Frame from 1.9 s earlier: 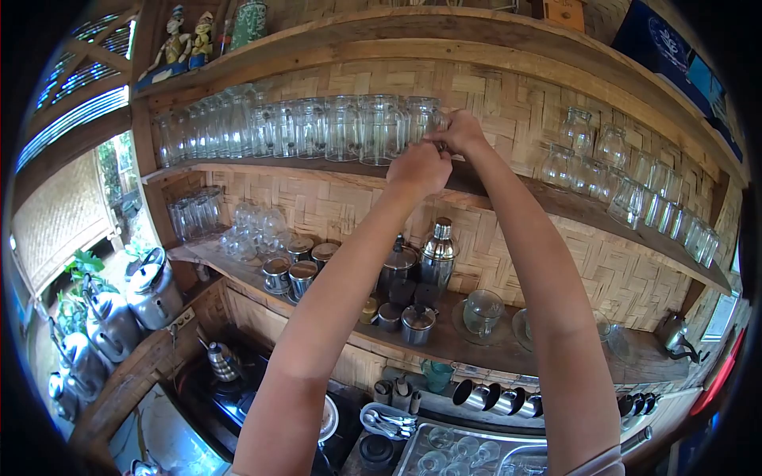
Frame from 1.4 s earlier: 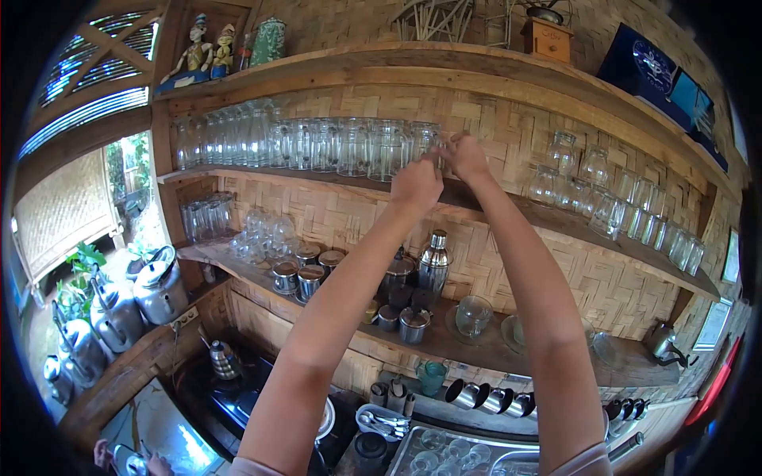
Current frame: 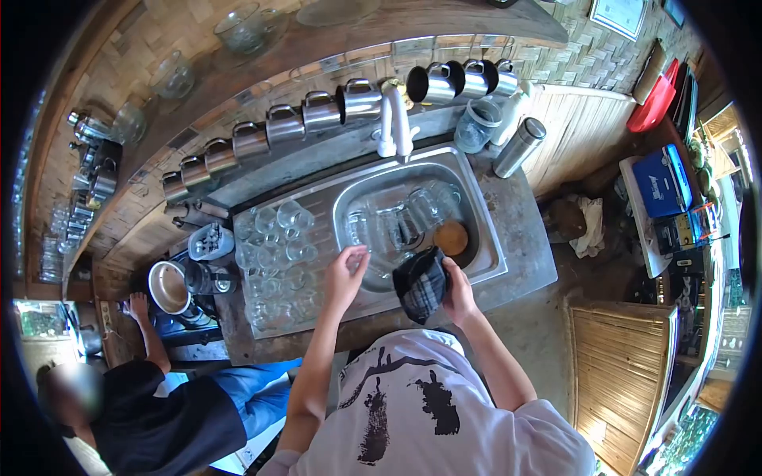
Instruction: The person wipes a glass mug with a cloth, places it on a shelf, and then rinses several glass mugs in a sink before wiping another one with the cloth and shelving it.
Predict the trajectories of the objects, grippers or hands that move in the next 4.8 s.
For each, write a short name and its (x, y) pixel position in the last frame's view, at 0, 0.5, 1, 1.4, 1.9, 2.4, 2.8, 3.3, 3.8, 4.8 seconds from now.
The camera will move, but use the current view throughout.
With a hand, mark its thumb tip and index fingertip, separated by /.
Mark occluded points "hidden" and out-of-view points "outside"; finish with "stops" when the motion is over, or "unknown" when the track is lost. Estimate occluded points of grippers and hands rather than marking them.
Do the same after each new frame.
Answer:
clear glass mug: hidden hidden hidden hidden hidden hidden (399, 228) (380, 245) (375, 277) (326, 287)
dark plaid cloth: (420, 283) (462, 258) (461, 254) (455, 258) (452, 261) (452, 264) (445, 271) (438, 271) (434, 265) (370, 299)
white swivel faucet: (396, 117) (379, 136) (371, 139) (376, 139) (384, 135) (393, 126) (393, 120) stops
left hand: (367, 256)/(364, 249) (394, 215)/(388, 202) (396, 212)/(389, 205) (392, 205)/(384, 200) (387, 204)/(388, 203) (391, 205)/(388, 202) (393, 223)/(387, 211) (386, 248)/(372, 251) (363, 274)/(371, 278) (332, 310)/(319, 327)
right hand: (444, 261)/(433, 260) (483, 236)/(472, 236) (480, 236)/(471, 236) (473, 242)/(465, 238) (470, 243)/(461, 241) (474, 243)/(463, 241) (466, 250)/(454, 245) (472, 251)/(447, 247) (470, 261)/(453, 241) (369, 321)/(374, 296)

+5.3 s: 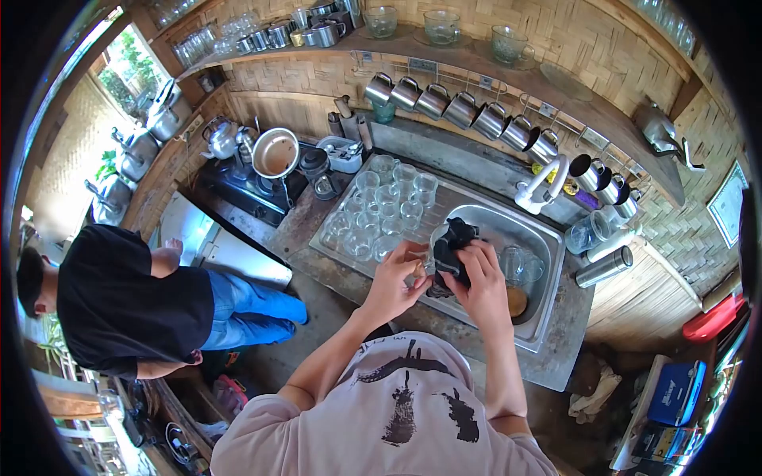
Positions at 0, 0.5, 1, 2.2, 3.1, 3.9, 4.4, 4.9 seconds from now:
clear glass mug: (441, 262) (444, 308) (455, 303) (454, 287) (429, 287) (434, 255) (447, 252) (453, 221)
dark plaid cloth: (452, 251) (469, 283) (479, 278) (474, 275) (438, 281) (438, 263) (444, 273) (479, 252)
left hand: (427, 282)/(411, 281) (432, 300)/(410, 303) (445, 294)/(435, 298) (442, 288)/(424, 290) (424, 292)/(410, 290) (413, 270)/(413, 268) (432, 263)/(432, 262) (440, 237)/(431, 208)
right hand: (446, 274)/(460, 253) (467, 284)/(464, 265) (475, 279)/(469, 265) (466, 266)/(467, 255) (430, 272)/(442, 265) (435, 263)/(447, 255) (460, 249)/(453, 249) (489, 249)/(485, 245)

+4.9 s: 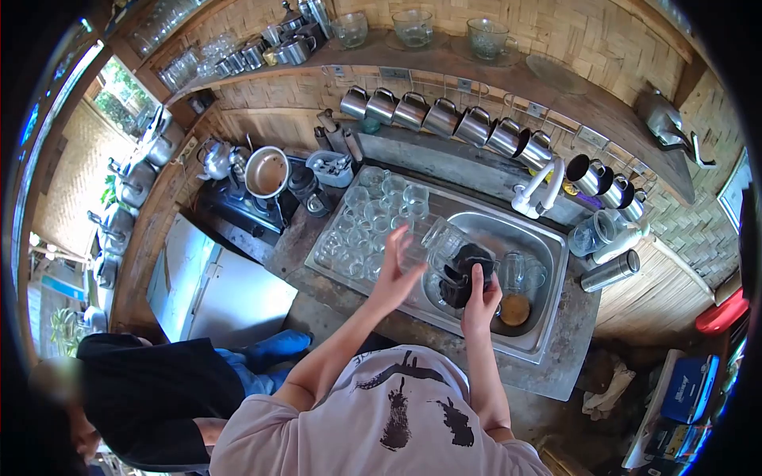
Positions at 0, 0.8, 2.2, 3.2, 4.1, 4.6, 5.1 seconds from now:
clear glass mug: (438, 240) (397, 254) (364, 273) (377, 258) (389, 275) (392, 290) (394, 283)
dark plaid cloth: (467, 273) (434, 280) (397, 292) (412, 290) (421, 296) (421, 325) (415, 292)
left hand: (422, 261)/(412, 231) (404, 249)/(392, 228) (357, 284)/(357, 238) (380, 270)/(374, 226) (385, 278)/(382, 249) (391, 308)/(382, 264) (366, 263)/(380, 257)
right hand: (477, 269)/(474, 264) (436, 281)/(434, 270) (403, 316)/(397, 303) (422, 289)/(411, 284) (426, 302)/(418, 302) (444, 281)/(419, 297) (407, 315)/(421, 306)

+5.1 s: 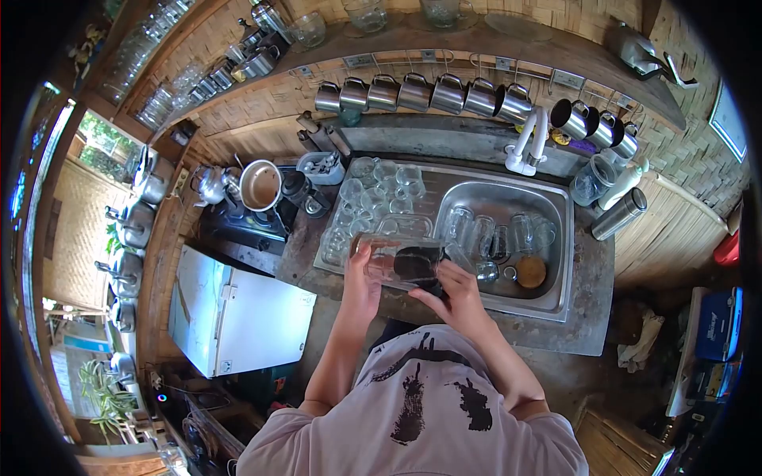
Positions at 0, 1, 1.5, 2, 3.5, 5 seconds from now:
clear glass mug: (398, 262) (391, 271) (386, 275) (383, 281) (409, 290) (406, 259)
dark plaid cloth: (420, 267) (431, 297) (409, 280) (403, 290) (447, 267) (420, 250)
left hand: (366, 247)/(380, 239) (395, 279)/(381, 248) (359, 263)/(374, 255) (352, 268)/(368, 258) (381, 281)/(403, 275) (373, 277)/(382, 252)
right hand: (416, 291)/(429, 279) (441, 250)/(428, 276) (398, 303)/(418, 292) (392, 317)/(409, 296) (455, 252)/(450, 247) (426, 245)/(431, 223)

